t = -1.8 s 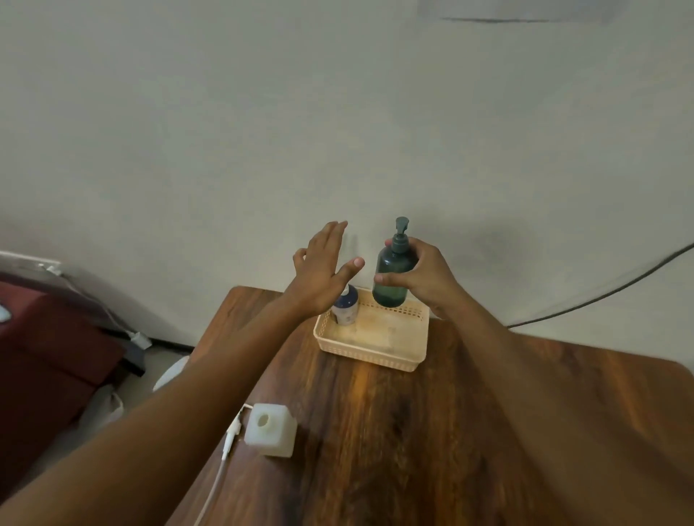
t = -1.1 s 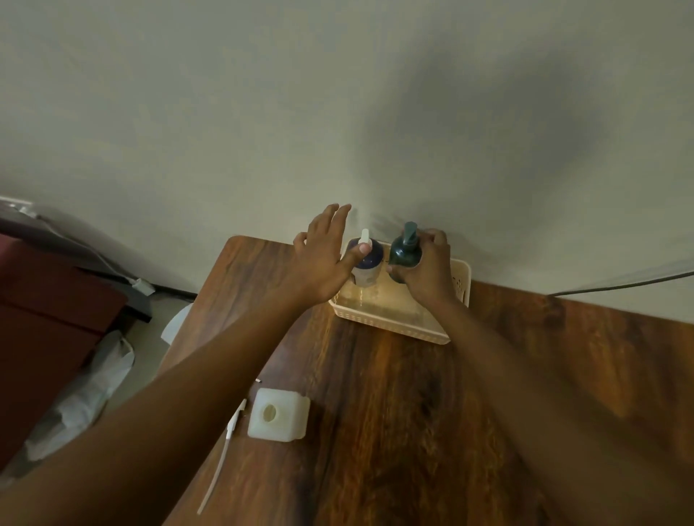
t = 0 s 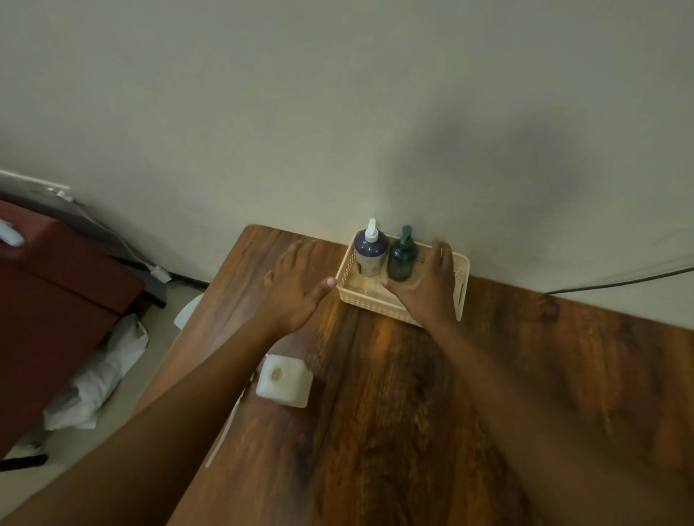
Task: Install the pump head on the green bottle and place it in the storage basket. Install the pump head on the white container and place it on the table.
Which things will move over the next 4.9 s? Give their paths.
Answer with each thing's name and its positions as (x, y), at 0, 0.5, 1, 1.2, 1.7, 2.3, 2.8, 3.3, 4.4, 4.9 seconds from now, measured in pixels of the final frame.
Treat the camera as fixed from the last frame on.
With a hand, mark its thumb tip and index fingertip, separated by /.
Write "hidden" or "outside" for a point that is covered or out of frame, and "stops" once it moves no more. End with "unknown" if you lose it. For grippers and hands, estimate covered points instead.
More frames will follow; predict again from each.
translucent white square bottle: (285, 382) (285, 382) (282, 379) (278, 375) (282, 376) (345, 357) (525, 324) outside outside outside
white pump head with tube: (240, 399) (240, 399) (240, 399) (240, 399) (248, 364) (275, 330) (585, 189) hidden hidden hidden
left hand: (334, 273)/(312, 239) (274, 344)/(244, 293) (224, 364)/(200, 325) (231, 358)/(213, 323) (253, 369)/(259, 348) (280, 336)/(284, 309) (514, 198)/(530, 82) unknown
right hand: (381, 279)/(435, 239) (288, 390)/(333, 285) (257, 408)/(277, 334) (255, 400)/(269, 349) (259, 400)/(276, 348) (320, 373)/(347, 312) (500, 337)/(551, 232) outside outside outside

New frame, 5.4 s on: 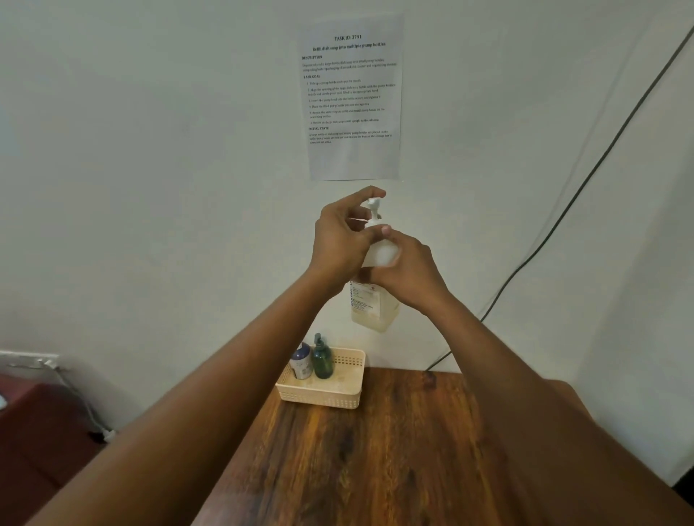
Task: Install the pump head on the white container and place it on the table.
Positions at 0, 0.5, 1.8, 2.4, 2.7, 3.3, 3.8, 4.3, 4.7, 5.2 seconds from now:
translucent white square bottle: (376, 284) (381, 277) (391, 274) (395, 275) (397, 275) (396, 278) (397, 281) (411, 297) (409, 313) (401, 341)
white pump head with tube: (375, 218) (388, 207) (395, 203) (401, 206) (399, 205) (399, 208) (397, 219) (415, 255) (411, 282) (406, 321)
left hand: (387, 230)/(383, 197) (390, 221)/(393, 192) (402, 220)/(400, 215) (395, 212)/(404, 207) (396, 215)/(403, 205) (408, 222)/(407, 214) (394, 226)/(401, 214) (380, 274)/(367, 244) (375, 307)/(364, 275) (368, 333)/(358, 307)
right hand: (353, 273)/(366, 240) (359, 262)/(375, 234) (373, 260)/(382, 235) (378, 260)/(385, 239) (380, 262)/(384, 238) (375, 264)/(390, 234) (396, 278)/(408, 246) (391, 292)/(431, 276) (389, 310)/(424, 301) (387, 340)/(415, 334)

